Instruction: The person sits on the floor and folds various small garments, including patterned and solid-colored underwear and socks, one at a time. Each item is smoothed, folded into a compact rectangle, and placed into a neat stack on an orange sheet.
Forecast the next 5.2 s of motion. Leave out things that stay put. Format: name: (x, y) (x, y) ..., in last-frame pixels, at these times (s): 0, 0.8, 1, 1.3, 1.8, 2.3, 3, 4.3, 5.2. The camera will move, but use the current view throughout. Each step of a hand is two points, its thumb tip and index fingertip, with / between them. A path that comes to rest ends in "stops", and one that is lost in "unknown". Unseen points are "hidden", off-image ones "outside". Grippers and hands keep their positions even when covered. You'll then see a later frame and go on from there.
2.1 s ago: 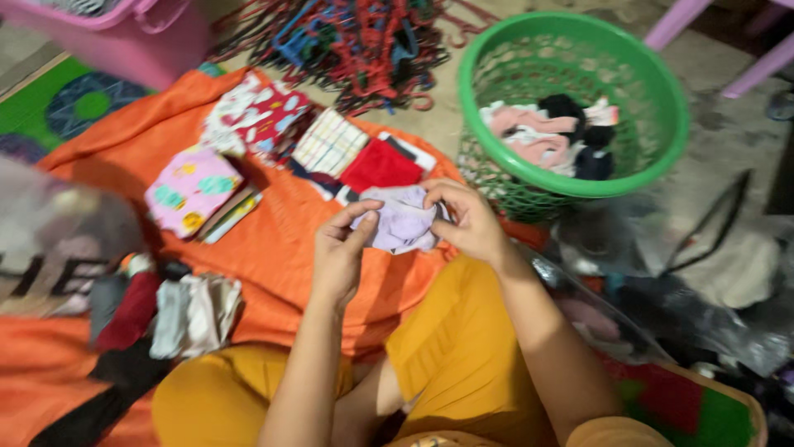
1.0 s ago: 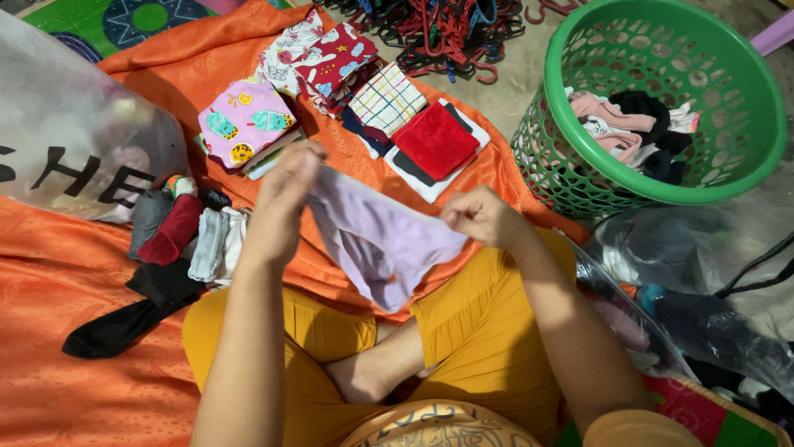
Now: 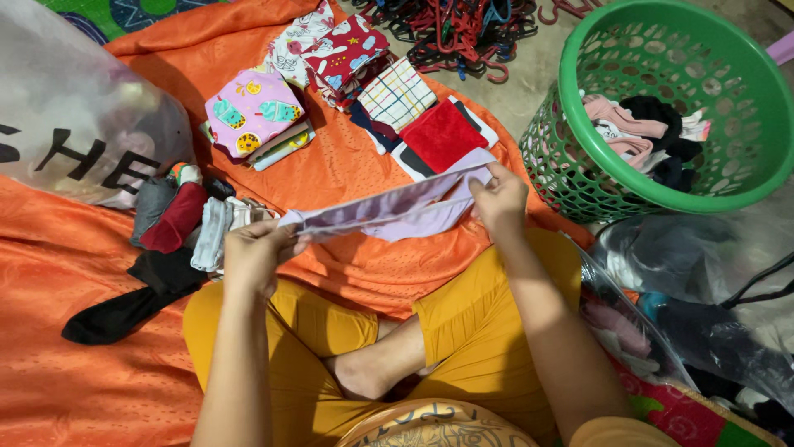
lavender underwear: (397, 209) (414, 197) (343, 238) (373, 222) (360, 191) (373, 256) (354, 202) (355, 222) (349, 207)
left hand: (286, 223)/(292, 222) (355, 265)/(359, 271) (286, 278)/(283, 268) (290, 234)/(272, 241) (258, 226)/(256, 214) (272, 253)/(260, 253) (270, 251)/(285, 239) (299, 262)/(306, 240) (346, 241)/(353, 227)
right hand: (469, 182)/(473, 172) (410, 242)/(403, 218) (435, 244)/(425, 230) (457, 211)/(462, 193) (463, 199)/(469, 186) (488, 211)/(490, 205) (454, 207)/(445, 202) (421, 229)/(411, 227) (381, 235)/(368, 216)

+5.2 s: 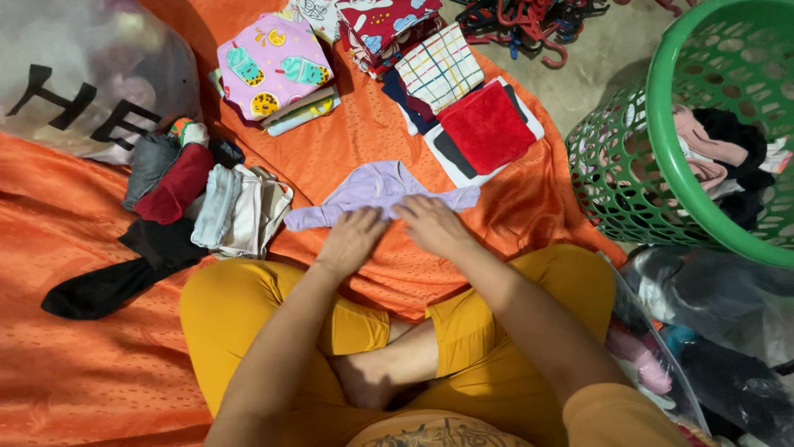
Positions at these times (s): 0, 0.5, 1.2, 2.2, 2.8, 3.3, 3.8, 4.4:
lavender underwear: (378, 194) (396, 204) (410, 228) (390, 230) (402, 198) (385, 228) (428, 217) (395, 245)
left hand: (370, 231)/(379, 217) (331, 225)/(328, 212) (363, 206)/(358, 194) (369, 227)/(386, 215) (389, 203)/(376, 206) (393, 223)/(391, 227) (423, 247)/(407, 232) (376, 221)/(393, 231)
right hand: (410, 230)/(398, 207) (472, 203)/(468, 192) (459, 219)/(454, 206) (429, 238)/(404, 231) (425, 190)/(431, 177) (397, 235)/(391, 216) (422, 214)/(424, 207) (412, 227)/(405, 225)

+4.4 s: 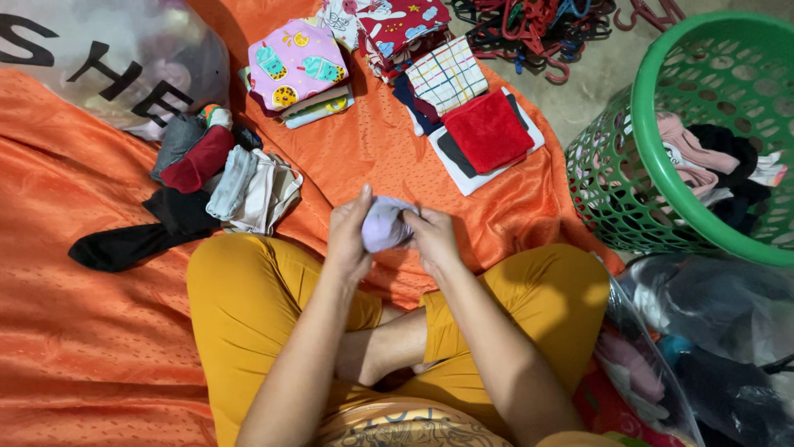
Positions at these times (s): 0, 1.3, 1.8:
left hand: (369, 194)/(384, 205) (351, 207)/(364, 212) (360, 228)/(361, 233)
right hand: (405, 212)/(399, 211) (426, 216)/(424, 211) (432, 203)/(415, 205)

